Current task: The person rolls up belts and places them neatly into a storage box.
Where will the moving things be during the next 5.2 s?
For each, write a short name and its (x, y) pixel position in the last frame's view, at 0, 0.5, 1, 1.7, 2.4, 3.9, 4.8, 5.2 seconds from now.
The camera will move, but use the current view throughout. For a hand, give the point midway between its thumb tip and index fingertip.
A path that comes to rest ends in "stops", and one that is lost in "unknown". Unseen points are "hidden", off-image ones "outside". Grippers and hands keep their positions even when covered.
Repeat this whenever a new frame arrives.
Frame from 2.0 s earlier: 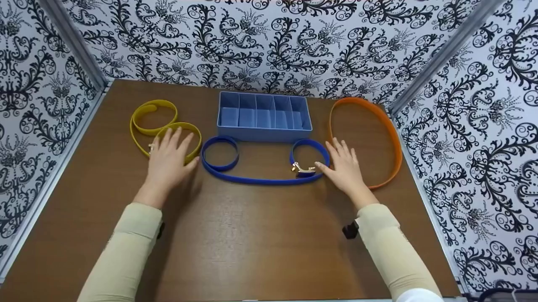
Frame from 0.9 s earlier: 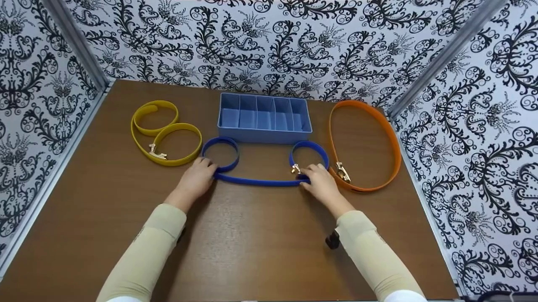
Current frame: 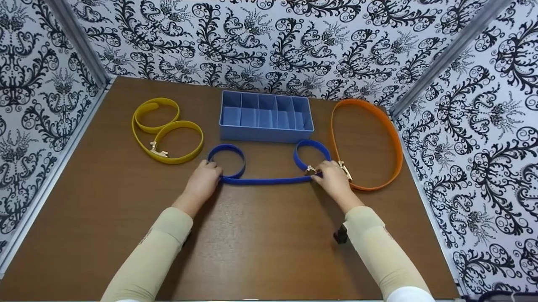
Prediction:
blue belt with gold buckle: (268, 181) (269, 181) (271, 185) (275, 184) (278, 181) (266, 194) (269, 194) (272, 191)
left hand: (221, 178) (224, 179) (230, 182) (229, 181) (226, 178) (215, 173) (202, 168) (199, 167)
right hand: (316, 177) (292, 180) (258, 190) (250, 193) (252, 196) (275, 195) (293, 195) (302, 192)

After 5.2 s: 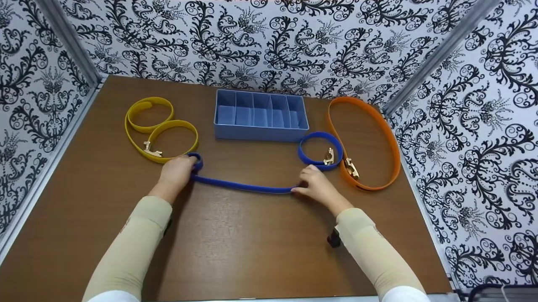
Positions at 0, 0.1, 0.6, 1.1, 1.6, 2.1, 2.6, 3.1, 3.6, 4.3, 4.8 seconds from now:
blue belt with gold buckle: (267, 190) (268, 189) (270, 186) (271, 183) (273, 183) (273, 180) (275, 183) (277, 184) (267, 187) (262, 180) (259, 179)
left hand: (194, 166) (195, 167) (191, 165) (197, 172) (203, 176) (206, 185) (208, 185) (212, 183) (219, 183) (232, 187) (240, 191)
right hand: (297, 191) (300, 190) (308, 190) (311, 186) (313, 183) (312, 180) (311, 177) (299, 177) (272, 187) (267, 182) (263, 176)

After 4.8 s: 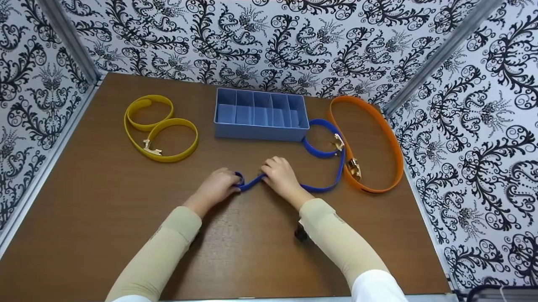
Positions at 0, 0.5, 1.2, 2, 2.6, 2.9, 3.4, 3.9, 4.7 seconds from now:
blue belt with gold buckle: (259, 179) (254, 187) (250, 189) (252, 177) (252, 177) (254, 179) (257, 184) (253, 188) (253, 177)
left hand: (240, 191) (245, 194) (247, 193) (247, 170) (246, 177) (248, 178) (256, 178) (259, 179) (252, 175)
right hand: (263, 175) (259, 176) (256, 187) (257, 181) (253, 181) (258, 185) (267, 182) (261, 188) (257, 186)

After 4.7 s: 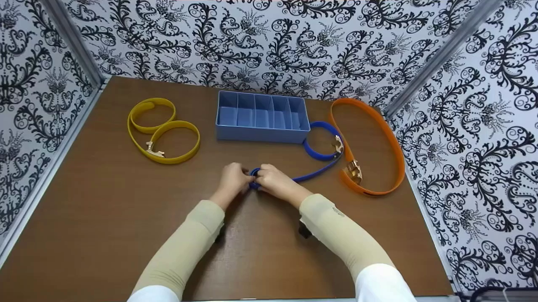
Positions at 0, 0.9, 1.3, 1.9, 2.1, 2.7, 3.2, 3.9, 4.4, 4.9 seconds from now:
blue belt with gold buckle: (255, 179) (258, 182) (262, 184) (260, 186) (259, 186) (262, 181) (259, 180) (263, 184) (262, 187) (257, 190)
right hand: (258, 188) (259, 188) (269, 186) (266, 184) (267, 187) (268, 191) (262, 190) (268, 189) (269, 186) (265, 191)

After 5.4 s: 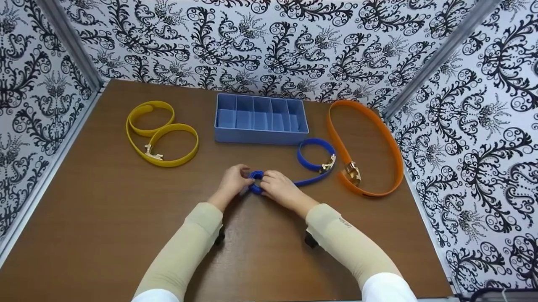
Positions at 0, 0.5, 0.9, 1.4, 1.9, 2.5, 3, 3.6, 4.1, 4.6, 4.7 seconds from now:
right hand: (263, 193) (255, 191) (258, 191) (270, 185) (264, 189) (260, 188) (256, 185) (260, 185) (268, 180) (261, 185) (260, 184)

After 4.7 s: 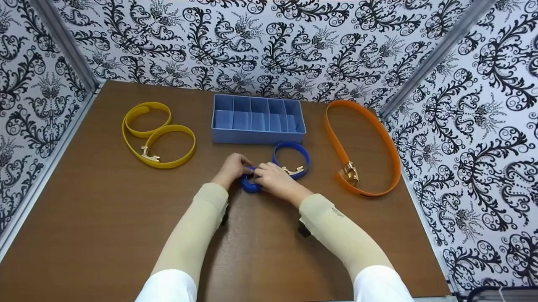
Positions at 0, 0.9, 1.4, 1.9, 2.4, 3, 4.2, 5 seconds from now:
blue belt with gold buckle: (252, 182) (252, 174) (255, 177) (257, 179) (255, 179) (256, 173) (264, 177) (264, 180)
right hand: (258, 185) (255, 186) (258, 186) (265, 179) (261, 184) (260, 188) (273, 184) (293, 170)

